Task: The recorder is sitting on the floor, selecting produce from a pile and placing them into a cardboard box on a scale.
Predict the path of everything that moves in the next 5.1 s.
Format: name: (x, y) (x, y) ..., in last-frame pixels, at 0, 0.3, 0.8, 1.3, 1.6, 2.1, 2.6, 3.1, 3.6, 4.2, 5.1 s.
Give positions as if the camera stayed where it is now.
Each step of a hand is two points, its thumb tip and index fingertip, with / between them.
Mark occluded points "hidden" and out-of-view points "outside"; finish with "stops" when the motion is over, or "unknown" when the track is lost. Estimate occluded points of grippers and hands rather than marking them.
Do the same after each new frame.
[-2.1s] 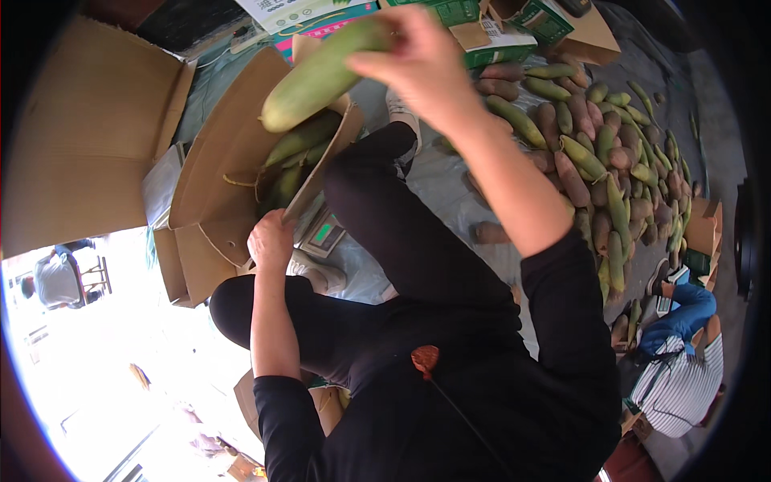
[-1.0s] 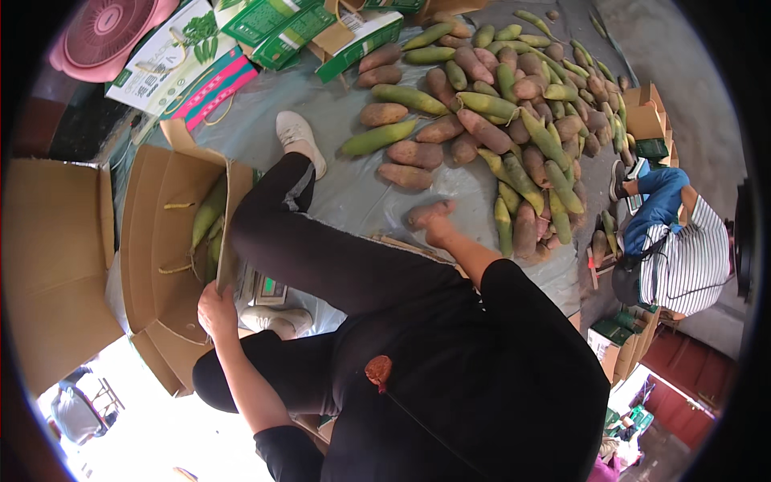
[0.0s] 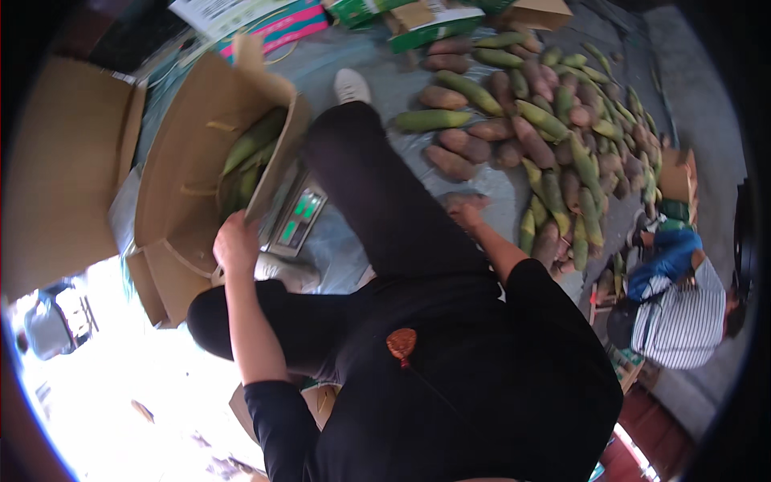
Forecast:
open cardboard box with rope handles: (217, 175) (216, 168) (221, 172) (218, 168) (209, 173) (221, 169) (216, 169) (202, 166) (207, 166) (227, 166) (231, 165)
green radish with curved root: (555, 200) (555, 200) (555, 200) (555, 200) (555, 200) (555, 200) (555, 200) (555, 200) hidden hidden (522, 105)
left hand: (255, 223)/(244, 214) (254, 222)/(246, 215) (257, 219)/(248, 212) (254, 224)/(244, 216) (250, 224)/(242, 217) (257, 223)/(249, 219) (254, 224)/(247, 215) (245, 223)/(237, 212) (250, 214)/(241, 203) (233, 226)/(227, 222) (255, 228)/(249, 216)
right hand: (447, 215)/(448, 216) (445, 217)/(446, 219) (448, 218)/(448, 218) (444, 216)/(446, 218) (474, 175)/(478, 173) (452, 204)/(453, 203) (452, 214)/(455, 215) (453, 212)/(452, 210) (548, 204)/(551, 200) (556, 201)/(565, 192) (517, 127)/(528, 102)

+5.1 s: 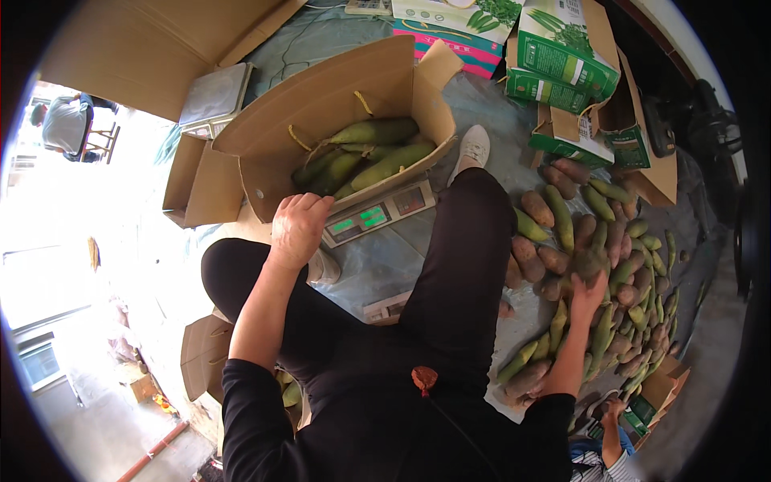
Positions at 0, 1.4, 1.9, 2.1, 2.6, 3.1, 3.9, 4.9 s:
green radish with curved root: (590, 259) (342, 153) stops
left hand: (328, 215)/(331, 201) (325, 196)/(323, 185) (329, 190)/(328, 180) (329, 188)/(329, 178) (371, 179)/(371, 170) (349, 194)/(342, 176) (351, 199)/(350, 182) (343, 201)/(343, 189)
right hand: (576, 276)/(597, 262) (533, 233)/(534, 226) (490, 295)/(491, 291) (489, 295)/(491, 294) (512, 314)/(511, 315) (481, 300)/(479, 301) (477, 292)/(473, 290) (472, 281)/(475, 279)

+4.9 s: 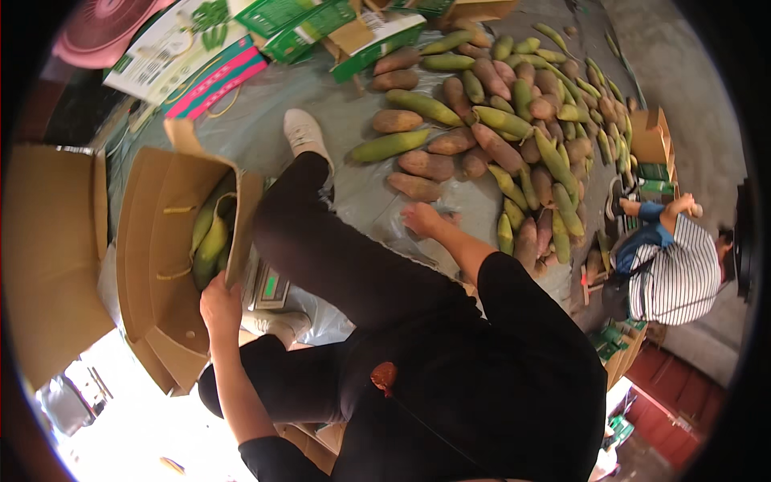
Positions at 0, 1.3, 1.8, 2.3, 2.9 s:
right hand: (404, 223)/(406, 219) (460, 121)/(464, 114) (456, 116)/(471, 111) (454, 103)/(468, 104) (492, 111)/(488, 108)

